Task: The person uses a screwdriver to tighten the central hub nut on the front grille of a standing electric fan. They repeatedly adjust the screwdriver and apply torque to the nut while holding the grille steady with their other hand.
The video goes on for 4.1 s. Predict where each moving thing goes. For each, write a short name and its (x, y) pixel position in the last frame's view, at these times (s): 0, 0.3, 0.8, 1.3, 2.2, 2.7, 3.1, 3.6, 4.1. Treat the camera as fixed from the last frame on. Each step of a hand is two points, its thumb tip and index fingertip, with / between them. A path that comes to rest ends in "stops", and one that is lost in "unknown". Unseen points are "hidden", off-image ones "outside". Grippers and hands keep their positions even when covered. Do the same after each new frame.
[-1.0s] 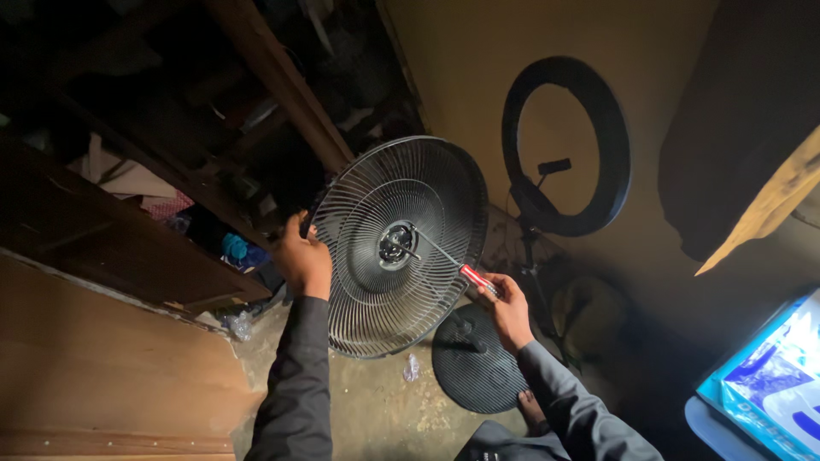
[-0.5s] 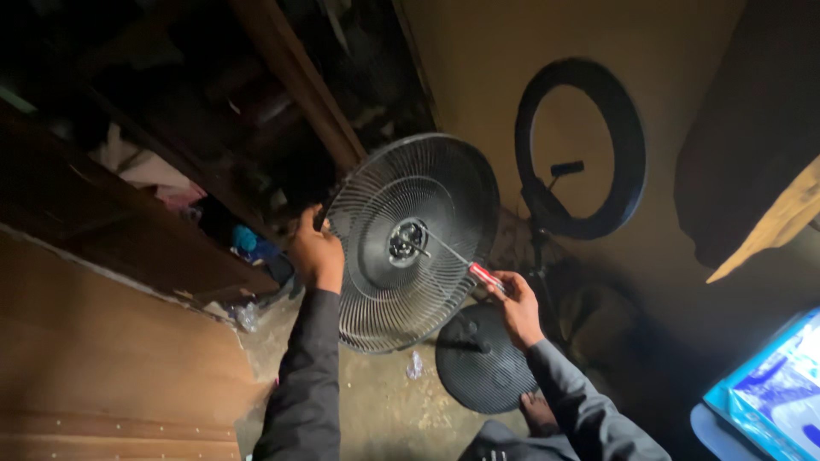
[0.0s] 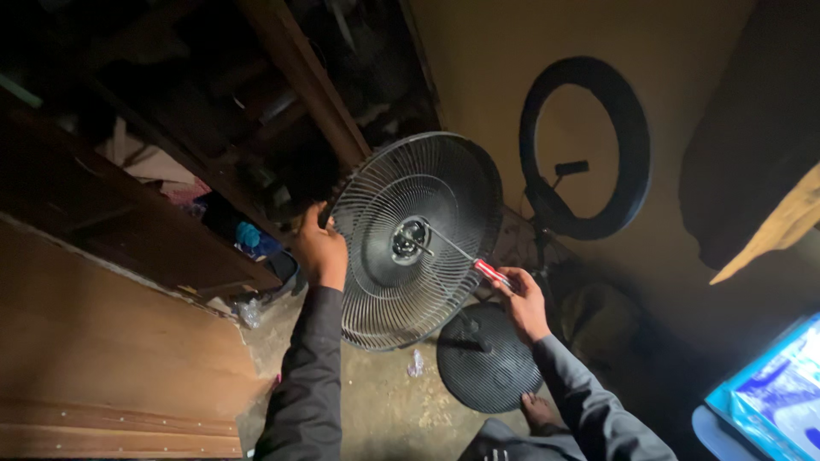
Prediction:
left hand: (330, 222)/(325, 205) (330, 221)/(325, 205) (331, 226)/(327, 206) (335, 225)/(330, 206) (338, 245)/(329, 225) (345, 250)/(333, 229) stops
right hand: (496, 284)/(500, 273) (497, 280)/(502, 268) (492, 286)/(490, 267) (496, 282)/(488, 263) (501, 274)/(509, 260) (505, 270)/(515, 246) (506, 267)/(518, 242) (509, 256)/(523, 239) (511, 267)/(523, 244)

